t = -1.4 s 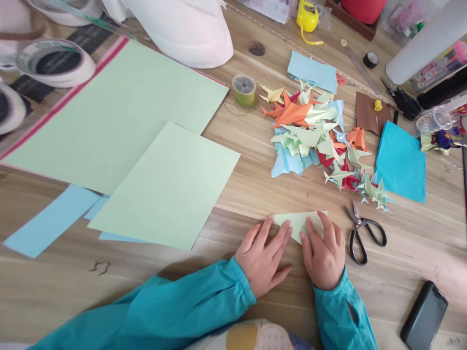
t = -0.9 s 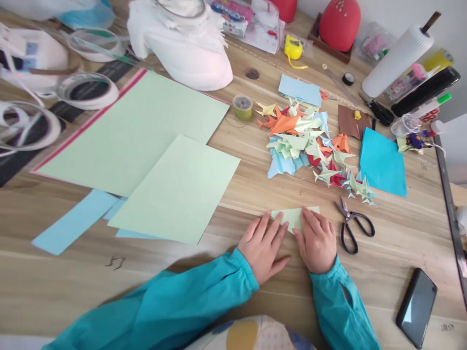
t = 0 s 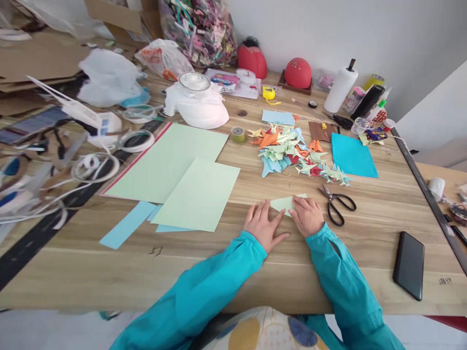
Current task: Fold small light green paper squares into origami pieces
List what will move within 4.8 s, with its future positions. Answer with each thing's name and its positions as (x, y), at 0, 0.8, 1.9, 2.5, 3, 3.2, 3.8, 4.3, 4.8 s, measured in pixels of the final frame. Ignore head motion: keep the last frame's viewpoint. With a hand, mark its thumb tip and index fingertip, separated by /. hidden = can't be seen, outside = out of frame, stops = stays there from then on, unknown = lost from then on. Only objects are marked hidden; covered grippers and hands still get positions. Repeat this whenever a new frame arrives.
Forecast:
small light green paper square: (286, 204) (287, 205) (289, 202) (289, 203) (286, 199) (281, 193) (283, 195) (289, 207) (288, 208)
left hand: (287, 233)/(285, 210) (303, 246)/(298, 222) (282, 207)/(283, 201) (283, 203)/(283, 191) (277, 195)/(280, 179) (276, 195)/(277, 176) (280, 197)/(279, 180) stops
right hand: (289, 210)/(291, 202) (290, 209)/(291, 202) (273, 229)/(276, 213) (273, 232)/(276, 215) (273, 220)/(277, 203) (271, 203)/(277, 191) (276, 200)/(277, 199) (271, 229)/(276, 223) (283, 225)/(283, 221)

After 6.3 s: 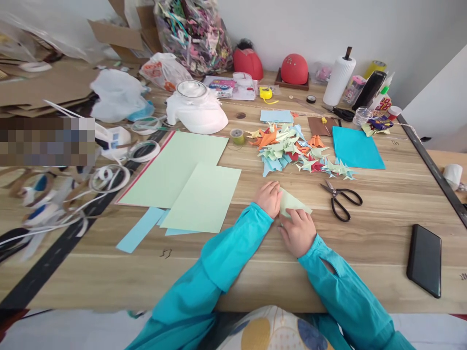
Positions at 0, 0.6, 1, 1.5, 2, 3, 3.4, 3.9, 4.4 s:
small light green paper square: (292, 203) (294, 199) (291, 202) (290, 222) (289, 230) (289, 229) (290, 228) (289, 227) (291, 244)
left hand: (281, 192)/(282, 185) (287, 205)/(281, 190) (286, 205)/(281, 201) (285, 198)/(281, 192) (283, 193)/(281, 200) (280, 195)/(279, 196) (275, 187)/(278, 196) (284, 197)/(283, 201) (295, 213)/(294, 217)
right hand: (281, 228)/(279, 217) (297, 220)/(286, 212) (298, 211)/(297, 198) (299, 209)/(297, 211) (291, 215)/(291, 219) (292, 214)/(293, 217) (293, 213)/(294, 217) (293, 212)/(294, 216) (294, 211)/(294, 213)

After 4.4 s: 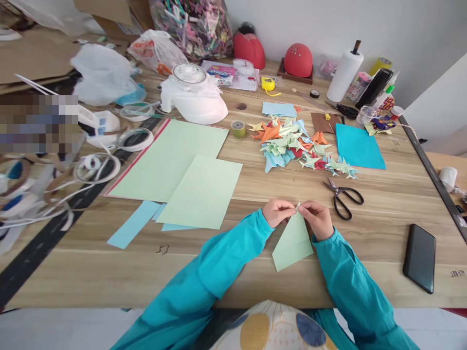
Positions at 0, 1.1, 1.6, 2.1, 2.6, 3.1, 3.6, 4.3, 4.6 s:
small light green paper square: (294, 242) (308, 214) (302, 226) (299, 223) (297, 223) (292, 204) (298, 200) (303, 194) (302, 195)
left hand: (298, 211)/(297, 215) (286, 216)/(284, 220) (300, 215)/(297, 222) (298, 214)/(293, 224) (295, 215)/(290, 224) (288, 196)/(288, 187) (286, 205)/(292, 201) (292, 207)/(291, 207) (293, 200)/(287, 190)
right hand: (298, 209)/(298, 211) (336, 191)/(335, 198) (309, 202)/(308, 205) (318, 198)/(310, 200) (330, 197)/(324, 195) (307, 205)/(310, 192) (313, 201)/(313, 197) (305, 207)/(309, 205) (306, 205)/(316, 199)

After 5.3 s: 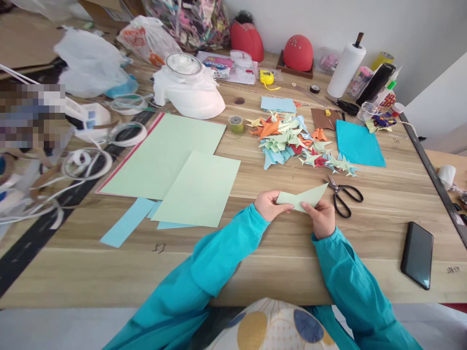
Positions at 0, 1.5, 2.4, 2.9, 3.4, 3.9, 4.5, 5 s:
left hand: (296, 207)/(293, 201) (298, 205)/(293, 205) (293, 194)/(290, 205) (302, 214)/(297, 214) (300, 208)/(294, 213) (299, 208)/(294, 213) (297, 206)/(293, 208) (297, 205)/(292, 211)
right hand: (302, 205)/(303, 200) (303, 203)/(305, 200) (307, 201)/(309, 198) (298, 208)/(300, 204) (294, 213)/(296, 208) (297, 209)/(295, 211) (302, 202)/(298, 210) (296, 208)/(294, 209)

